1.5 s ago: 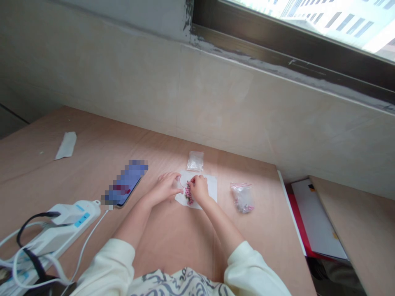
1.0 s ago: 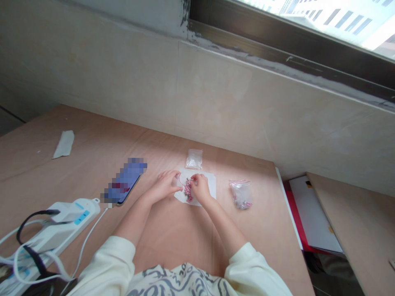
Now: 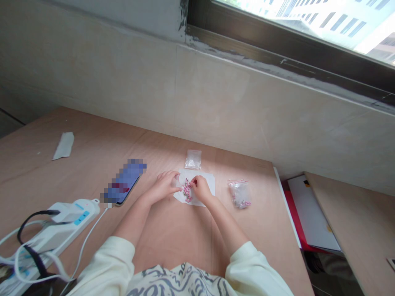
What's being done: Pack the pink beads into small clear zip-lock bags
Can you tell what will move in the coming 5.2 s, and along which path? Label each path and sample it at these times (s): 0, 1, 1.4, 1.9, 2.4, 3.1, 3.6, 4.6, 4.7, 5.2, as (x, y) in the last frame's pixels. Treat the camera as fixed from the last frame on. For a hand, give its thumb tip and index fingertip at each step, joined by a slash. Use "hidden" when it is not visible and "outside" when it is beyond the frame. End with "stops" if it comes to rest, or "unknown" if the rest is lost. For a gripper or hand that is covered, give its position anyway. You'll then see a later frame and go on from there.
small clear zip-lock bag: (178, 181) (180, 182) (180, 182) (182, 181) (182, 182) (180, 182) (180, 182) (193, 188) stops
left hand: (182, 189)/(181, 176) (172, 181)/(175, 180) (170, 181)/(173, 179) (170, 182)/(174, 181) (172, 183)/(176, 182) (169, 182)/(173, 180) (170, 183)/(173, 181) (193, 181)/(194, 180) (192, 179)/(193, 179) (190, 179)/(189, 180)
right hand: (192, 182)/(191, 184) (199, 179)/(199, 177) (192, 187)/(190, 188) (200, 180)/(198, 181) (197, 178)/(196, 179) (196, 181)/(194, 180) (195, 181)/(194, 182) (203, 182)/(202, 177) (204, 181)/(205, 177) (202, 180)/(204, 181)

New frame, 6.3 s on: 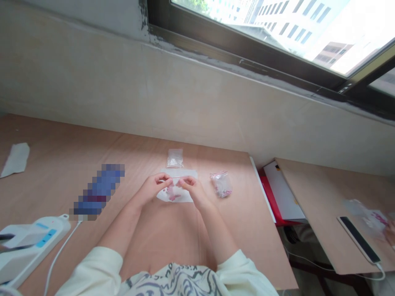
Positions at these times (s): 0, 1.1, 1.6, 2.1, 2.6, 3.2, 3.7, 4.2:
small clear zip-lock bag: (175, 188) (221, 185) (226, 190) stops
small clear zip-lock bag: hidden hidden hidden (174, 156) (178, 158) (177, 158) (182, 184) (178, 187)
left hand: (174, 181)/(173, 185) (156, 184)/(157, 187) (157, 187)/(158, 189) (156, 187)/(157, 191) (155, 187)/(157, 191) (155, 188)/(156, 193) (167, 189)/(172, 188) (173, 190)/(171, 191)
right hand: (179, 181)/(180, 184) (227, 180)/(228, 173) (194, 174)/(195, 164) (177, 165)/(174, 169) (187, 161)/(183, 161) (183, 164)/(179, 166) (191, 179)/(192, 181) (184, 192)/(186, 187)

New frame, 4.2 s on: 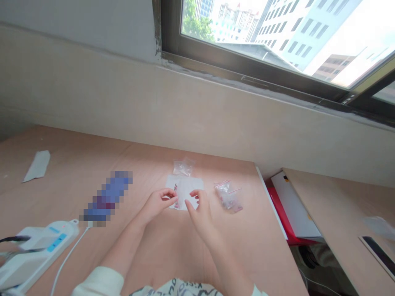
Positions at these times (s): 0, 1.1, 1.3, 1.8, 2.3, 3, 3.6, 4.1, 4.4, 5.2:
small clear zip-lock bag: (183, 196) (178, 197) (177, 198) (176, 198) (175, 199) (163, 196) (165, 197) (165, 196) (169, 198) (171, 192)
left hand: (179, 198)/(177, 199) (181, 199)/(179, 195) (174, 199)/(177, 187) (170, 200)/(180, 191) (180, 207)/(184, 185) (168, 202)/(168, 188) (169, 202)/(169, 189) (168, 201)/(168, 189) (172, 203)/(172, 191) (164, 194)/(165, 193)
right hand: (189, 201)/(191, 196) (186, 199)/(184, 203) (184, 202)/(183, 205) (182, 203)/(183, 209) (185, 192)/(188, 201) (183, 204)/(180, 204) (180, 205)/(181, 203) (178, 206)/(178, 208) (178, 194)/(177, 194) (185, 191)/(184, 188)

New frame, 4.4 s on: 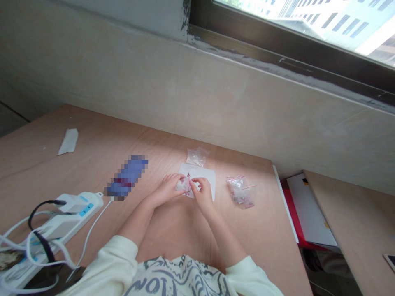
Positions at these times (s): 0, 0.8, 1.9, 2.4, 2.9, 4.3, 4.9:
left hand: (185, 190)/(186, 179) (179, 181)/(178, 180) (173, 179)/(173, 178) (180, 182)/(179, 181) (182, 184)/(181, 182) (182, 182)/(182, 182) (174, 181)/(175, 179)
right hand: (192, 183)/(190, 183) (199, 181)/(198, 178) (193, 197)/(189, 196) (194, 179)/(194, 179) (195, 181)/(194, 174) (196, 183)/(194, 181) (193, 188)/(192, 186)

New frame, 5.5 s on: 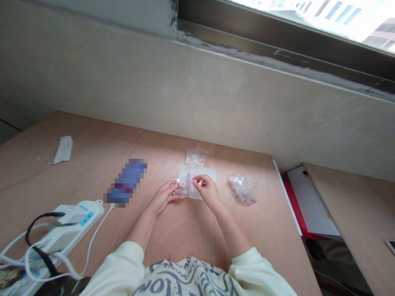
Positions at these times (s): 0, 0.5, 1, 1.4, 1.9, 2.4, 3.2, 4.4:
left hand: (179, 185)/(180, 184) (180, 184)/(182, 184) (171, 182)/(175, 180) (171, 182)/(175, 180) (179, 185)/(182, 184) (178, 185)/(182, 184) (179, 184)/(181, 183) (170, 180)/(172, 177)
right hand: (194, 181)/(193, 181) (195, 182)/(193, 185) (189, 188)/(190, 189) (193, 190)/(194, 190) (200, 176)/(201, 180) (198, 179)/(199, 182) (197, 178)/(191, 179) (189, 193)/(188, 195)

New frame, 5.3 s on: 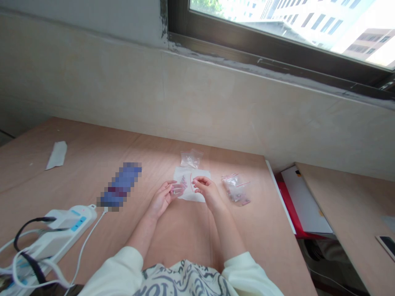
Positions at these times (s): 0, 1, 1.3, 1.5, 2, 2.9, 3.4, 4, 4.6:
small clear zip-lock bag: (183, 185) (184, 183) (190, 181) (189, 181) (190, 185) (188, 184) (185, 187) (193, 190) hidden
left hand: (174, 185)/(176, 183) (176, 183)/(176, 182) (182, 190)/(184, 188) (184, 183)/(185, 178) (186, 179)/(186, 181) (187, 174)/(185, 179) (190, 180)/(187, 184) (189, 179)/(189, 184) (171, 186)/(170, 190)
right hand: (195, 181)/(195, 180) (191, 181)/(187, 179) (202, 178)/(201, 174) (197, 182)/(195, 179) (199, 182)/(200, 186) (193, 178)/(194, 180) (188, 180)/(191, 183) (197, 186)/(197, 191) unknown

